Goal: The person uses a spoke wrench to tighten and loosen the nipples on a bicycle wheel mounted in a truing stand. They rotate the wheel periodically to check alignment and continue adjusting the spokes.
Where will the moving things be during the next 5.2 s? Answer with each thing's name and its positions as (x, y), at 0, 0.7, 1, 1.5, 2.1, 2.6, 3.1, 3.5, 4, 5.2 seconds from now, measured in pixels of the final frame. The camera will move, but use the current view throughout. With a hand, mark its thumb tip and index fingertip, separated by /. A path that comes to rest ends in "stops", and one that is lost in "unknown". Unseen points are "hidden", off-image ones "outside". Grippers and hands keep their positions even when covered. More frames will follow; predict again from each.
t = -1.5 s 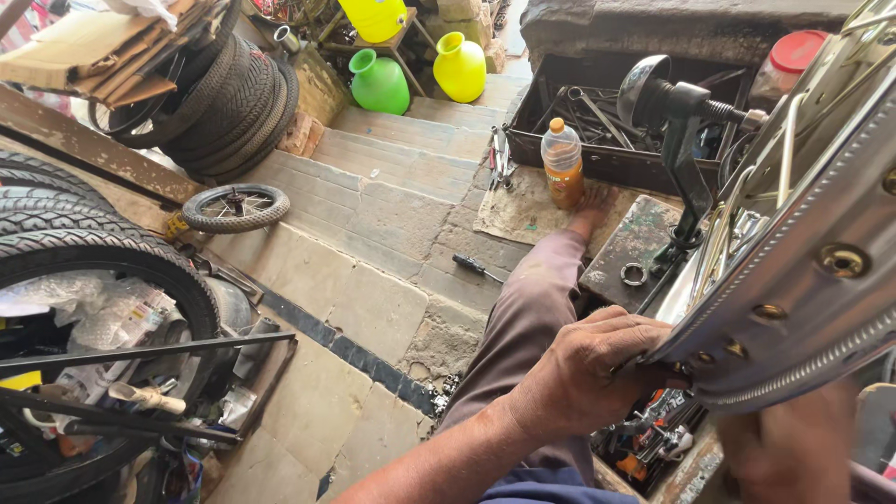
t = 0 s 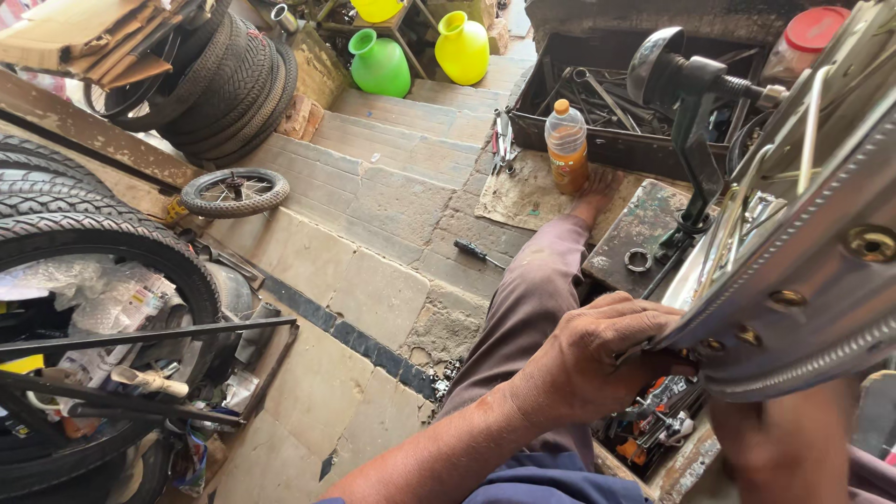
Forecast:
right hand: (731, 341)/(746, 322) (752, 353)/(764, 326) (732, 343)/(741, 320) (748, 329)/(742, 309) (784, 341)/(760, 318) (761, 334)/(763, 304) (767, 295)/(742, 276) (754, 336)/(744, 319) (759, 312)/(750, 294) (793, 357)/(798, 332)

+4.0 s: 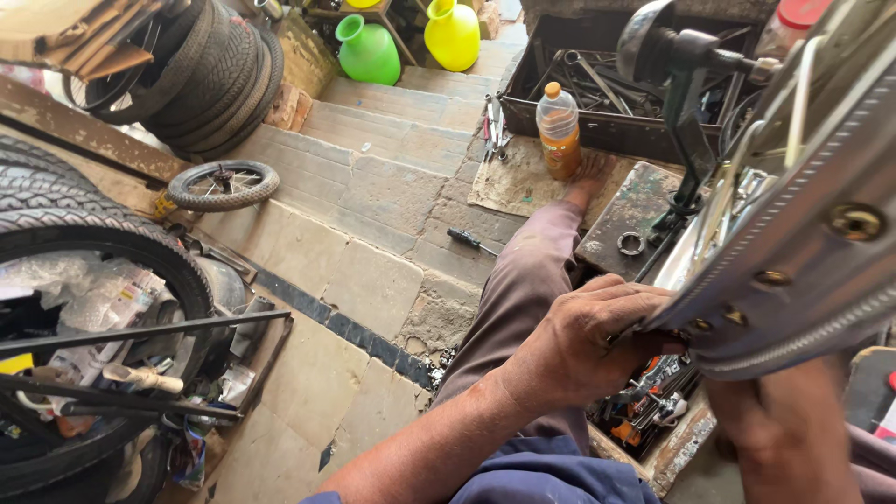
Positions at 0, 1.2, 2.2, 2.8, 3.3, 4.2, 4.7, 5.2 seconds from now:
chrome spoked wheel: (801, 185) (802, 193) (658, 41) (675, 51) (713, 67) (722, 67) (727, 77) (729, 76)
left hand: (679, 351)/(680, 314) (664, 350)/(678, 314) (583, 332)/(597, 289) (581, 328)/(583, 305) (610, 334)/(625, 304) (614, 331)/(627, 305) (618, 336)/(633, 316) (619, 336)/(632, 319)
right hand: (748, 292)/(740, 275) (782, 337)/(787, 312) (764, 324)/(752, 309) (734, 329)/(723, 321) (716, 324)/(717, 319) (744, 341)/(763, 324) (722, 339)/(735, 324) (727, 329)/(747, 307)

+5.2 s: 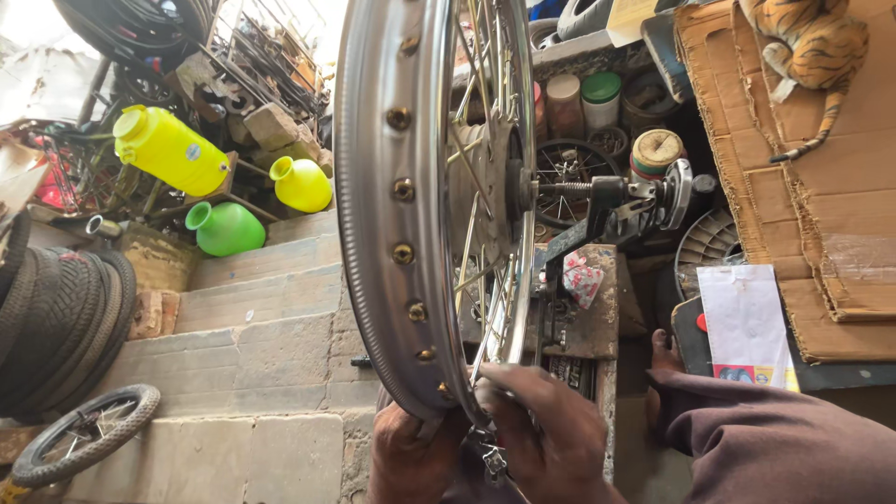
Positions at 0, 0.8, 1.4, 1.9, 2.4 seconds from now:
chrome spoked wheel: (438, 193) (404, 188) (400, 180) (397, 179) (390, 177)
small metal spoke wrench: hidden (503, 365) (477, 396) stops
left hand: (469, 410)/(467, 392) (452, 413)/(449, 374) (456, 416)/(445, 373) (452, 414)/(447, 377) (448, 418)/(438, 381)
right hand: (508, 374)/(517, 349) (526, 349)/(528, 334) (510, 375)/(518, 359) (505, 373)/(508, 361) (504, 374)/(501, 368)

